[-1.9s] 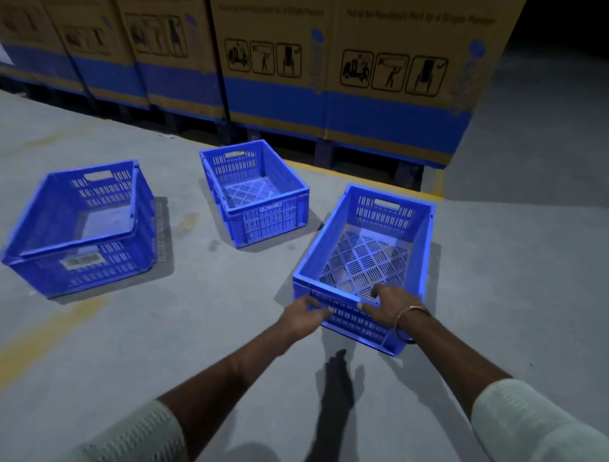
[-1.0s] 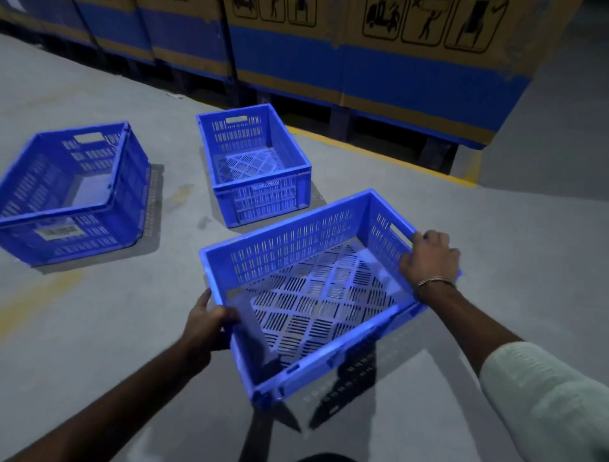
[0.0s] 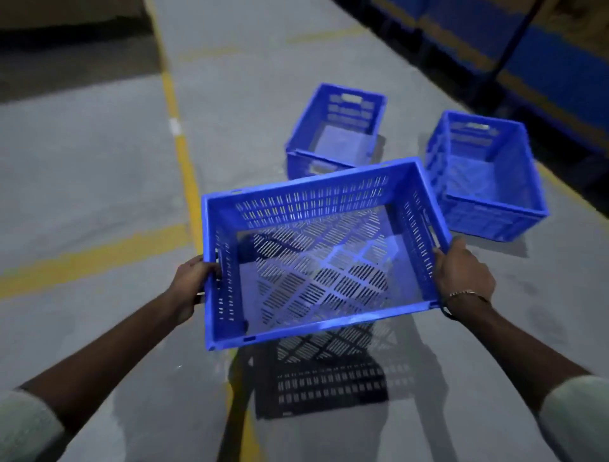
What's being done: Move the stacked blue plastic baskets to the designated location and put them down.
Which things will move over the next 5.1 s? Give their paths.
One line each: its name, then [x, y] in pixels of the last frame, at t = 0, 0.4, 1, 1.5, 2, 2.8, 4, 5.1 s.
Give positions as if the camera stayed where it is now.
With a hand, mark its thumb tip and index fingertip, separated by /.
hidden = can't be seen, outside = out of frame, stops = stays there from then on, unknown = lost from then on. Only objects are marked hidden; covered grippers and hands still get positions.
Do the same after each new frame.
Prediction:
blue plastic basket with lattice bottom: [322, 257] outside hidden hidden hidden hidden hidden hidden
left hand: [218, 278]/[224, 265] outside unknown
right hand: [440, 250]/[456, 257] [241, 195]/[268, 197] outside unknown

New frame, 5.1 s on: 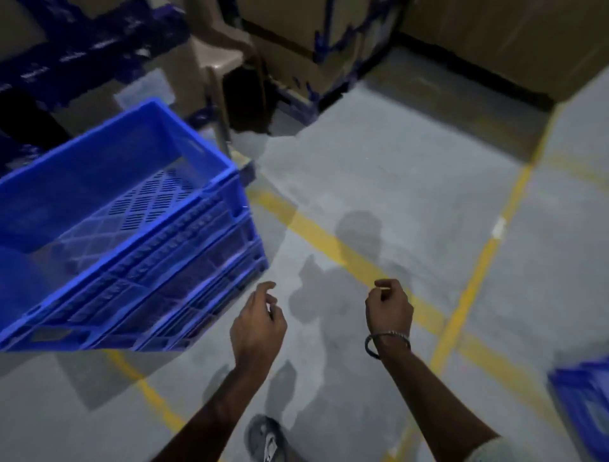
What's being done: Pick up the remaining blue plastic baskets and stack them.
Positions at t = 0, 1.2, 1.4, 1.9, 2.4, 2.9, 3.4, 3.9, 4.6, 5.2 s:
blue plastic basket with solid bottom: [585, 405] [585, 405] [585, 405] [585, 405] [579, 395] [559, 389] [589, 421] outside [482, 365] [330, 299]
left hand: [273, 309]/[275, 287] outside outside outside outside outside/[608, 441] outside outside outside outside
right hand: [379, 292]/[376, 286] outside outside outside outside outside outside outside outside outside/[597, 220]

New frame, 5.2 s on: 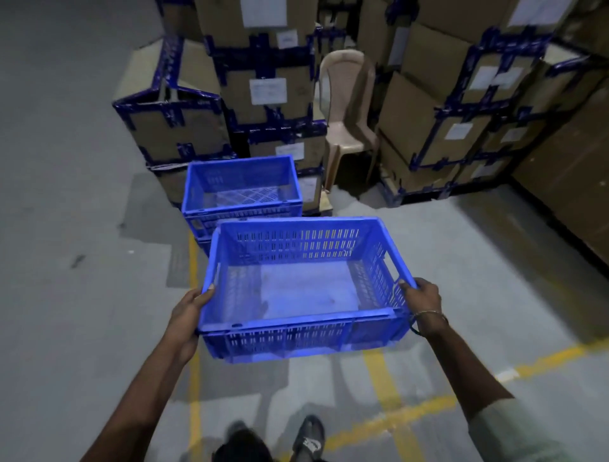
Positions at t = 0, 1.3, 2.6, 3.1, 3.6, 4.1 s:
blue plastic basket with solid bottom: [304, 286] [250, 158] [237, 157] stops
left hand: [215, 290]/[217, 291] [185, 156]/[191, 158] [169, 162]/[172, 161] [170, 161]/[173, 163] [171, 156]/[174, 156] [169, 160]/[170, 157]
right hand: [400, 281]/[402, 285] [307, 147]/[309, 152] [293, 145]/[299, 153] [293, 143]/[300, 151] [294, 144]/[301, 151] [295, 148]/[298, 155]

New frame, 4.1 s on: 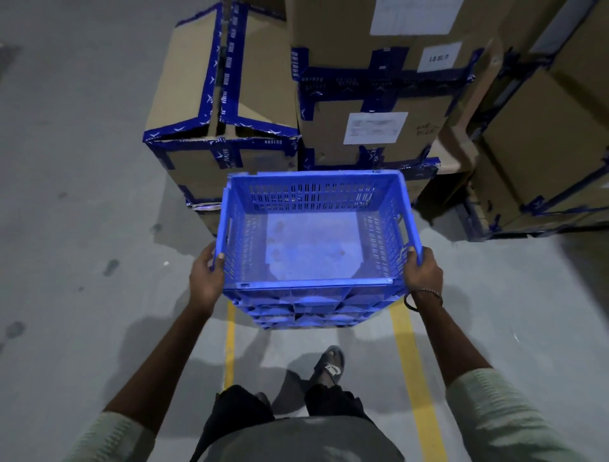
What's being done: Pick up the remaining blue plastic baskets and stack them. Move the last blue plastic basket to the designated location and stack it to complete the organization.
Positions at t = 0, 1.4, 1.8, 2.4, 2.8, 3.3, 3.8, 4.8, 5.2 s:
left hand: [221, 257]/[222, 246] outside outside unknown
right hand: [414, 251]/[415, 259] outside unknown

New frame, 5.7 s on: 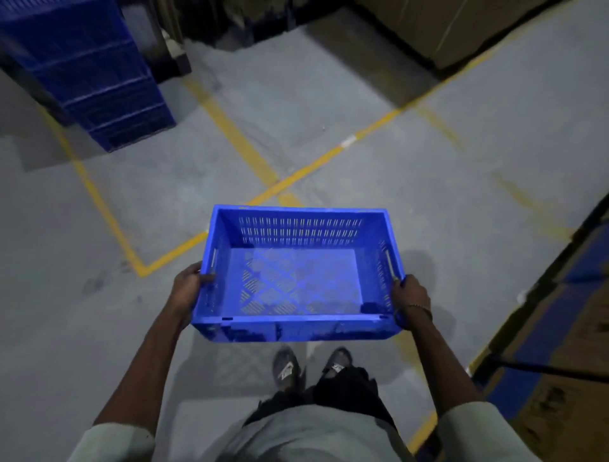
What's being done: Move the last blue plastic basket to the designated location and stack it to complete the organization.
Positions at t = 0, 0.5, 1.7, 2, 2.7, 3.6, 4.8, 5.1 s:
blue plastic basket with lattice bottom: [300, 274] [254, 213] outside outside outside outside stops
left hand: [215, 280]/[215, 271] [159, 195]/[166, 201] outside outside outside outside outside outside
right hand: [396, 281]/[402, 290] [334, 181]/[343, 185] outside outside outside outside outside outside

